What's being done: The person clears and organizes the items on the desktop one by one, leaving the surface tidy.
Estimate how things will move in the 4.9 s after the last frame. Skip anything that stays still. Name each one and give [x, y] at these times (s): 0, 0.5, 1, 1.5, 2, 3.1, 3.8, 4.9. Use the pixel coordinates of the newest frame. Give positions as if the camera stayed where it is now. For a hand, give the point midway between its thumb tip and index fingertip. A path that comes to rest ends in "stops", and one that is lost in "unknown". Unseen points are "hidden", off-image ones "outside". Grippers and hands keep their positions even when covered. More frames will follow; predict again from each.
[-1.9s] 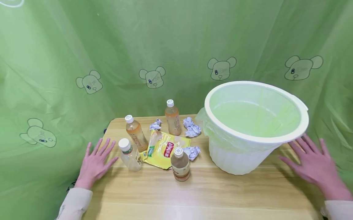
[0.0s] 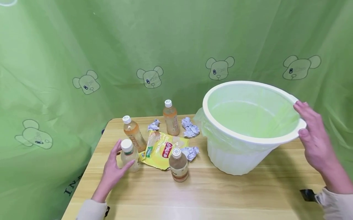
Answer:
clear plastic bottle with green neck label: [130, 157] [132, 156] [132, 156] [132, 156] [133, 152] [154, 129] [168, 109] [178, 91]
left hand: [136, 150] [140, 151] [140, 151] [140, 150] [142, 145] [163, 125] [175, 108] [171, 89]

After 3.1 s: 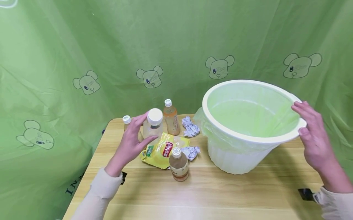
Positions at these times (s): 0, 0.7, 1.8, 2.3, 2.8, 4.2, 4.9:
clear plastic bottle with green neck label: [153, 128] [167, 108] [177, 90] [184, 87] [197, 89] [214, 98] [217, 100]
left hand: [162, 125] [174, 107] [170, 88] [173, 83] [188, 82] [205, 85] [210, 85]

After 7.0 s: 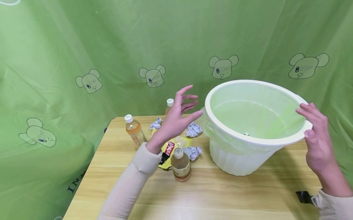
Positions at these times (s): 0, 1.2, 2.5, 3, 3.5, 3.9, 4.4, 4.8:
brownish tea bottle with cream label: [181, 166] [181, 166] [181, 164] [182, 152] [183, 129] [181, 114] [176, 101] [177, 97]
left hand: [206, 99] [187, 155] [191, 159] [192, 148] [193, 127] [190, 112] [183, 98] [182, 94]

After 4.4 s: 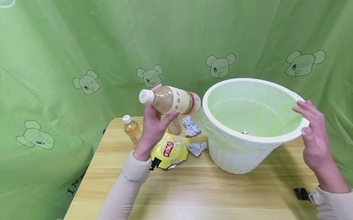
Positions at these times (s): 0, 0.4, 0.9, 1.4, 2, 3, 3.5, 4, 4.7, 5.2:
brownish tea bottle with cream label: [173, 101] [173, 97] [184, 96] [196, 96] [206, 98] [221, 103] [224, 106] [226, 120] hidden hidden
left hand: [179, 98] [179, 94] [189, 92] [199, 92] [210, 94] [225, 97] [229, 100] [230, 103] [221, 103] [195, 107]

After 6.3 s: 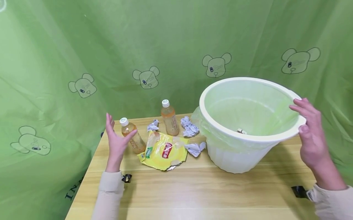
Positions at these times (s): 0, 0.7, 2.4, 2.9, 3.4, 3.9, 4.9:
plastic bottle with orange label: [132, 137] [133, 137] [133, 135] [134, 130] [136, 128] [141, 126] [147, 119]
left hand: [132, 122] [138, 127] [140, 126] [141, 123] [142, 122] [143, 121] [141, 112]

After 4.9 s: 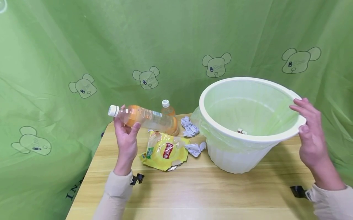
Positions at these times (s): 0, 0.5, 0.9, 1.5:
plastic bottle with orange label: [146, 119] [149, 112] [151, 108] [155, 103]
left hand: [141, 112] [141, 107] [140, 105] [142, 100]

